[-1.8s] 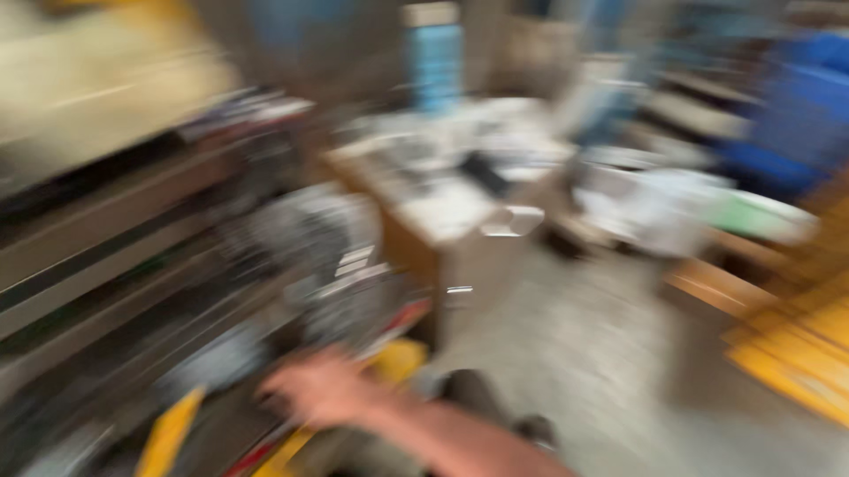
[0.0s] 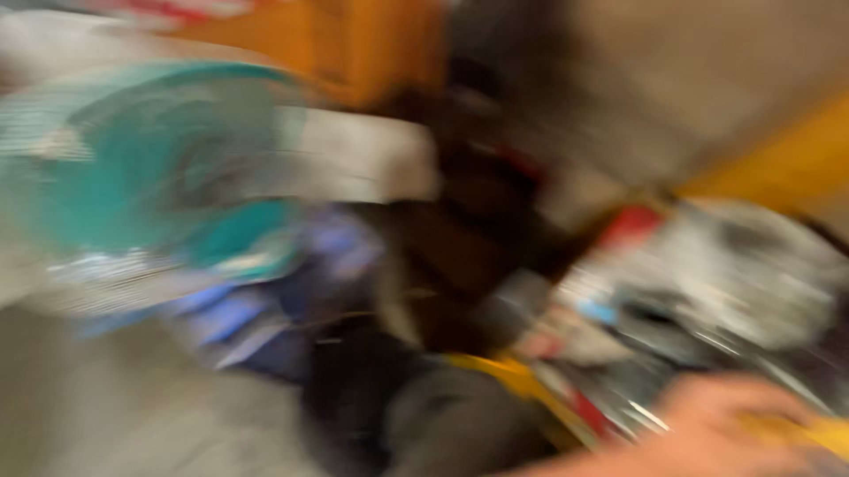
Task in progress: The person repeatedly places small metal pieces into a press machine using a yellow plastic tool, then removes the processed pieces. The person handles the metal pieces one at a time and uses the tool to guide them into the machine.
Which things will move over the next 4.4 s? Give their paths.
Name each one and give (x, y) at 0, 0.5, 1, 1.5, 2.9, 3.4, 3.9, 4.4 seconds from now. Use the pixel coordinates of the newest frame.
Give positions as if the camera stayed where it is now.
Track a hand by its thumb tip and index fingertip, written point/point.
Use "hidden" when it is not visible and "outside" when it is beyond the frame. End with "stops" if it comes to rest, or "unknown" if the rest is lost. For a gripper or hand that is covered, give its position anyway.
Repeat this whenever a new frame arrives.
yellow plastic tool: (803, 432) (798, 438) (806, 432) (781, 441) (796, 439) (787, 443) (764, 420) (745, 417)
left hand: outside/(832, 418) (771, 446)/(770, 440) (783, 442)/(781, 438) (761, 453)/(759, 450) (777, 457)/(771, 449) (761, 456)/(757, 452) (739, 437)/(733, 431) (714, 433)/(717, 426)
right hand: (706, 440)/(711, 435) outside outside outside outside outside (845, 461)/outside (821, 441)/outside

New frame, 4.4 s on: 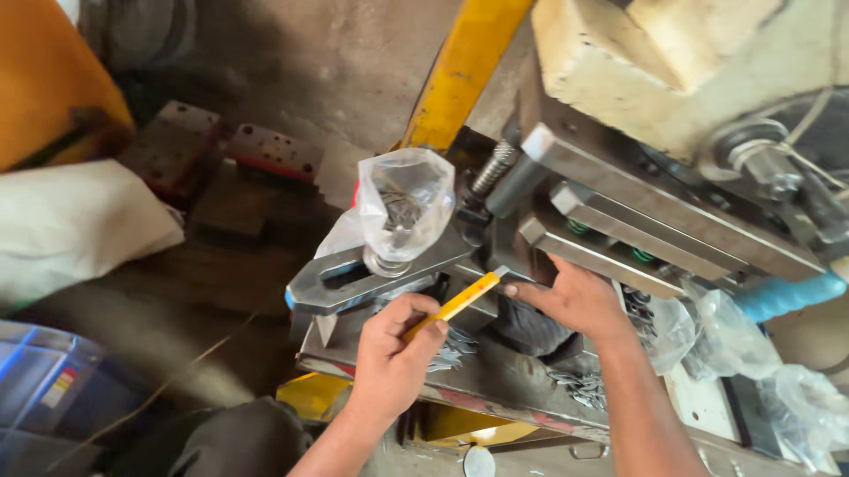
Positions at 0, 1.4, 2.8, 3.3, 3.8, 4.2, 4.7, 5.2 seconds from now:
yellow plastic tool: (454, 305) (505, 260) (493, 264) (486, 274) (478, 285) (478, 296) (485, 297) (466, 282)
small thin metal strip: hidden hidden hidden hidden (533, 271) (542, 229) hidden hidden
left hand: (442, 328)/(441, 322) (484, 270)/(487, 266) (477, 288)/(476, 286) (456, 289)/(446, 285) (466, 308)/(464, 303) (463, 316)/(461, 317) (466, 323)/(466, 323) (448, 309)/(446, 309)

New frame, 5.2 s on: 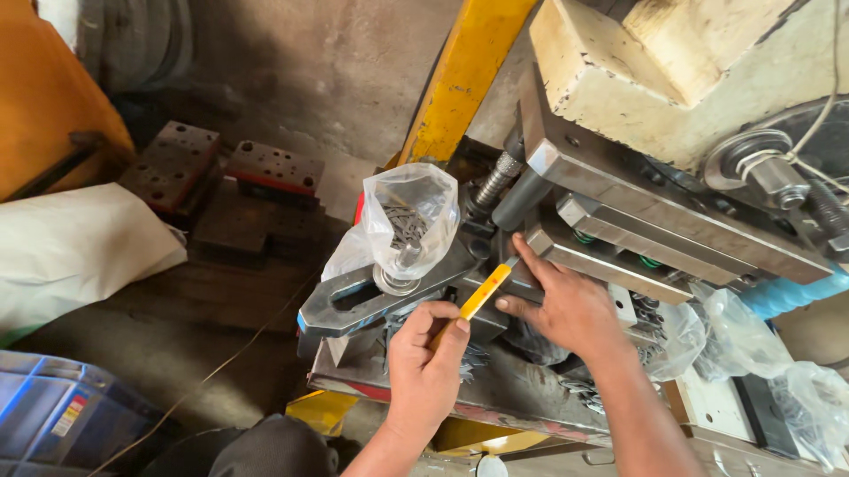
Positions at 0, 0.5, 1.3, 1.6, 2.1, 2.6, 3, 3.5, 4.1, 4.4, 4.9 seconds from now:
small thin metal strip: hidden hidden hidden hidden hidden hidden hidden (509, 394) (555, 370) hidden hidden
right hand: (501, 305)/(518, 235) (532, 292)/(536, 282) (531, 298)/(559, 242) (529, 303)/(557, 242) (526, 364)/(530, 344) (520, 390)/(528, 365) (504, 413)/(526, 375) (508, 416)/(520, 411) (572, 389)/(567, 379) (542, 312)/(567, 272) (536, 280)/(562, 259)

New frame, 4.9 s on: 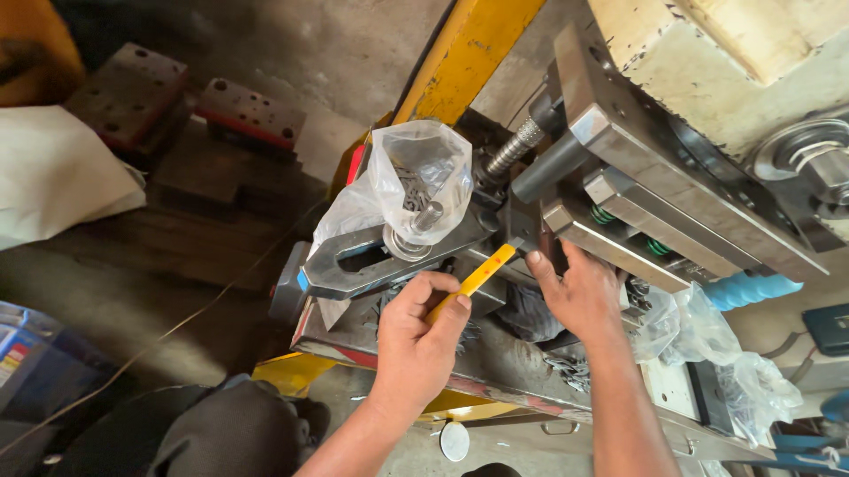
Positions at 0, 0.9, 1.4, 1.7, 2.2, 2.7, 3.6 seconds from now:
yellow plastic tool: (478, 278) (478, 283) (465, 276) (488, 321) (532, 376) (524, 368) (530, 353)
left hand: (463, 301)/(461, 298) (466, 307)/(462, 303) (447, 299)/(445, 297) (457, 353)/(457, 333) (487, 398)/(503, 382) (483, 385)/(495, 367) (507, 346)/(509, 324)
right hand: (531, 258)/(557, 240) (518, 283)/(565, 230) (506, 279)/(549, 219) (512, 391)/(544, 355) (418, 460)/(427, 429) (472, 455)/(485, 426) (546, 293)/(595, 248)

